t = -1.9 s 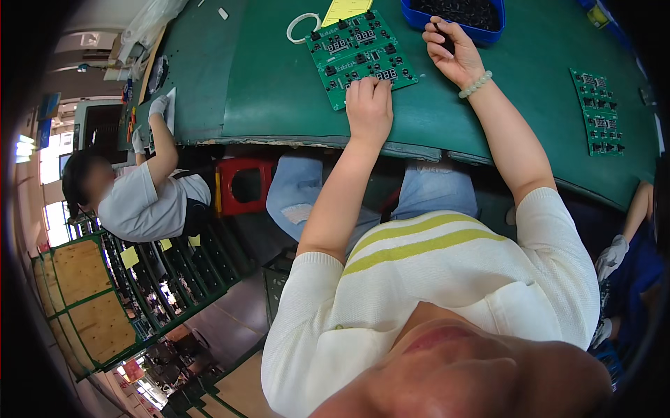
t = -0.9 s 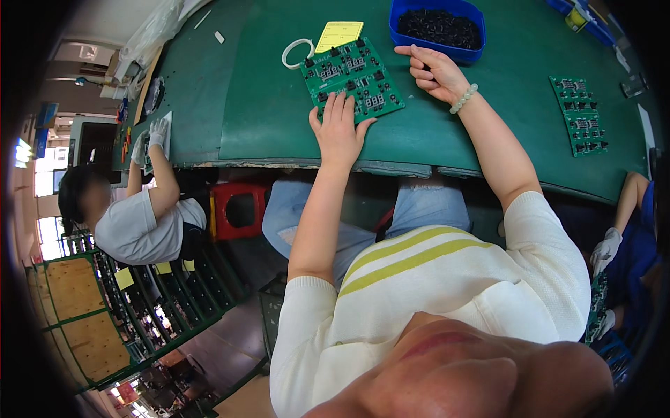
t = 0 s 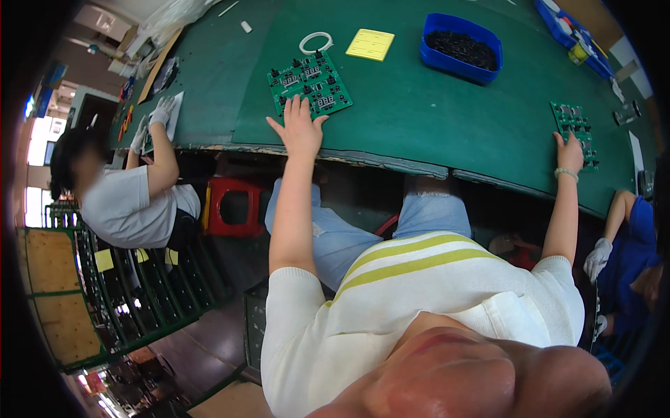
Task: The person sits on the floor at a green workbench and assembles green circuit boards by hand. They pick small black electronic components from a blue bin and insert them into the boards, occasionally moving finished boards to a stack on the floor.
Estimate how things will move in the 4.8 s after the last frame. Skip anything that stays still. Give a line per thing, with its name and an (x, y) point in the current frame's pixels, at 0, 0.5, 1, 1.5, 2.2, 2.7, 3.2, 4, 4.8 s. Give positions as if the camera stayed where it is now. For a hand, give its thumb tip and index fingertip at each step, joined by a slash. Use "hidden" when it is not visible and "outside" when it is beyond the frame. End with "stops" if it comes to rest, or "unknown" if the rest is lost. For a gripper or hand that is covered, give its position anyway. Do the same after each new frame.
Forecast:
green circuit board with digit displays: (575, 134) (575, 135) (569, 141) (473, 133) (417, 93) (425, 94) (428, 92) (439, 112) (435, 120)
left hand: (322, 117)/(304, 99) (372, 110)/(360, 93) (368, 112)/(357, 97) (370, 109)/(357, 96) (380, 117)/(370, 100) (387, 132)/(384, 111) (394, 129)/(394, 103) (415, 151)/(409, 135) (415, 102)/(406, 93)
right hand: (555, 132)/(571, 132) (572, 156)/(584, 167) (563, 159)/(566, 161) (443, 172)/(449, 171) (443, 128)/(444, 123) (447, 63)/(450, 69) (469, 54)/(460, 53) (462, 52)/(454, 50) (433, 75)/(437, 76)

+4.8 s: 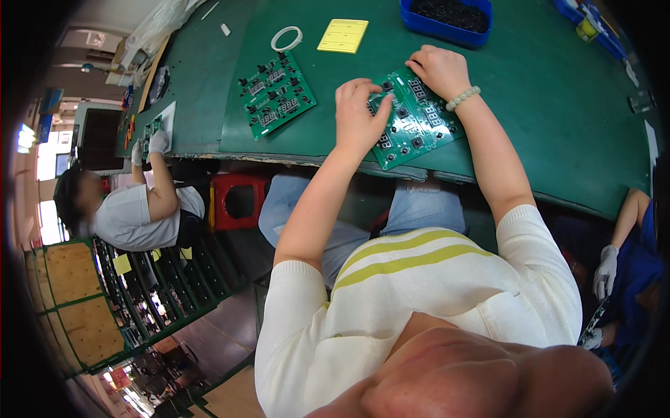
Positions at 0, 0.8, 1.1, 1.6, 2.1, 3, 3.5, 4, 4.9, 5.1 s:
handful of small black components: hidden hidden hidden hidden (422, 72) (411, 74) hidden hidden (407, 87) (404, 90)
left hand: (388, 98)/(377, 89) (395, 94)/(384, 82) (393, 91)/(383, 79) (404, 80)/(397, 71) (360, 80)/(360, 72) (364, 84)/(362, 80) (366, 86)/(365, 82) (357, 90)/(356, 83) (393, 85)/(388, 77) (393, 85)/(387, 77)
right hand: (411, 63)/(417, 63) (415, 63)/(422, 65) (410, 58)/(417, 59) (398, 61)/(404, 85) (406, 54)/(389, 59) (388, 81)/(388, 77) (384, 104)/(383, 100) (387, 104)/(381, 99) (390, 70)/(379, 79) (388, 68)/(383, 85)

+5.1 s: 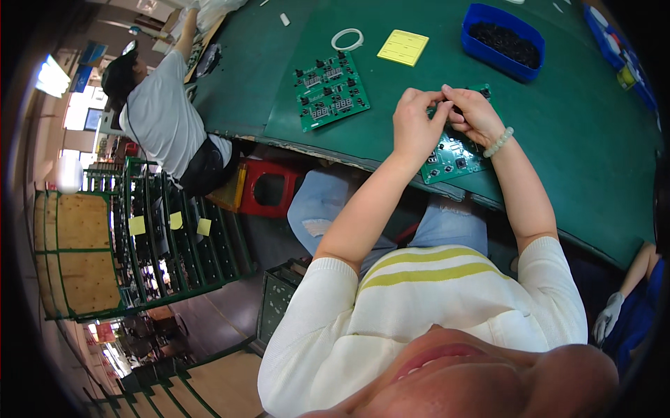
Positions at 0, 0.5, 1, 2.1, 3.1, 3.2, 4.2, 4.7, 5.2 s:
green circuit board with digit displays: (456, 136) (456, 136) (456, 136) (456, 136) (461, 130) (460, 129) (445, 119) stops
handful of small black components: (456, 111) (458, 106) (454, 111) hidden hidden hidden (487, 99) (489, 105) (490, 112)
left hand: (448, 104)/(443, 96) (446, 102)/(446, 94) (435, 99)/(435, 95) (424, 119)/(425, 115) (453, 161)/(449, 142) (456, 171)/(451, 148) (453, 140)/(443, 111) (466, 113)/(457, 108) (414, 111)/(412, 102)
right hand: (445, 87)/(438, 103) (449, 82)/(445, 93) (442, 93)/(432, 98) (469, 74)/(469, 74) (480, 105)/(487, 103) (480, 107)/(486, 105) (473, 81)/(461, 76) (465, 91)/(457, 103) (476, 89)/(464, 91)

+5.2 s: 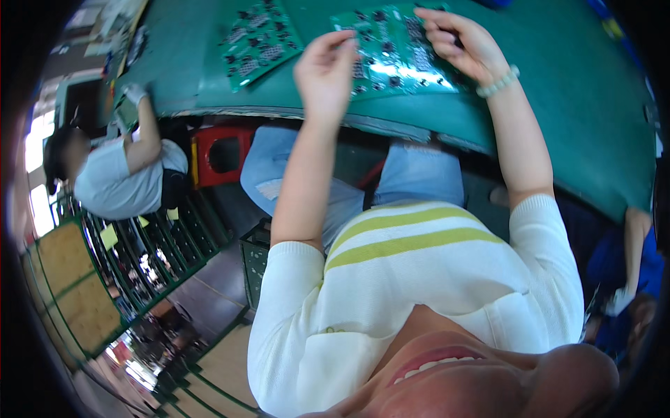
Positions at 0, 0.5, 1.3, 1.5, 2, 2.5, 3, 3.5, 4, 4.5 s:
left hand: (355, 44)/(353, 35) (341, 71)/(340, 63) (343, 55)/(338, 56) (345, 60)/(344, 59) (349, 64)/(348, 64) (340, 58)/(341, 55) (339, 58)/(338, 54) (368, 60)/(368, 55) (379, 71)/(378, 65) (380, 77)/(378, 68)
right hand: (434, 14)/(419, 16) (432, 14)/(421, 15) (431, 23)/(432, 17) (429, 25)/(431, 21) (430, 22)/(433, 20) (424, 26)/(426, 25) (495, 37)/(504, 38) (442, 39)/(438, 38) (440, 50)/(435, 46) (440, 51)/(439, 46)

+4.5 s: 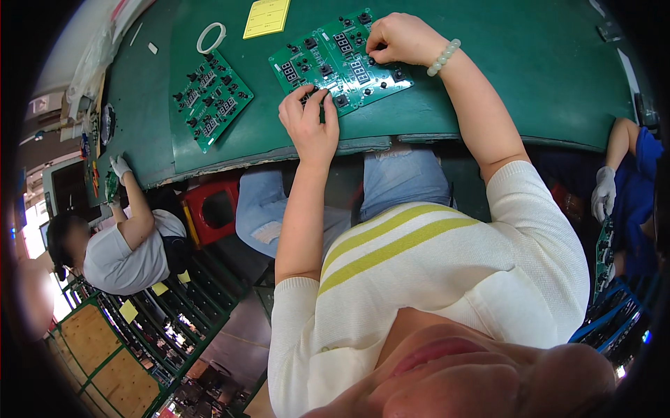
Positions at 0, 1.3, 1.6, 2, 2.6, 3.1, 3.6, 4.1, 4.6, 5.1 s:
left hand: (329, 100)/(324, 92) (294, 93)/(289, 87) (307, 87)/(304, 82) (307, 86)/(306, 81) (343, 65)/(334, 54) (312, 82)/(310, 77) (311, 80)/(309, 76) (313, 80)/(310, 79) (313, 81)/(309, 81) (303, 91)/(300, 90)
right hand: (376, 54)/(374, 50) (356, 36)/(334, 41) (348, 30)/(339, 36) (348, 33)/(336, 36) (338, 53)/(343, 61) (355, 26)/(344, 23) (354, 19)/(343, 21) (344, 49)/(346, 48) (340, 66)/(343, 63) (343, 64)/(347, 60)

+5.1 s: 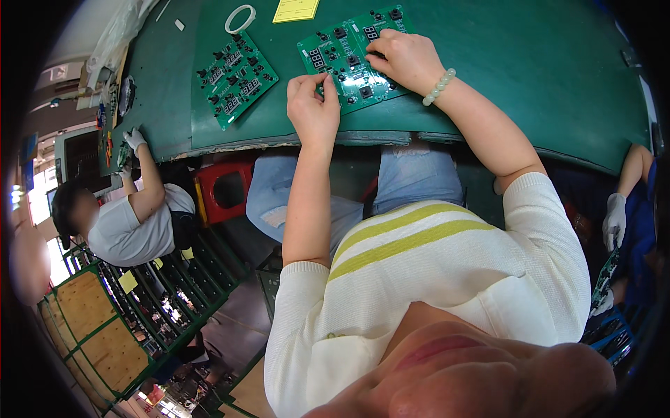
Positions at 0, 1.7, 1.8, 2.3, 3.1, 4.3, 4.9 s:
left hand: (329, 79)/(326, 78) (359, 119)/(350, 112) (341, 116)/(336, 105) (318, 92)/(318, 83) (317, 91)/(317, 86) (368, 85)/(360, 70) (332, 98)/(329, 93)
right hand: (371, 57)/(376, 54) (345, 109)/(366, 118) (345, 94)/(356, 110) (353, 74)/(346, 73) (354, 95)/(356, 91) (364, 82)/(345, 81) (354, 74)/(337, 85)

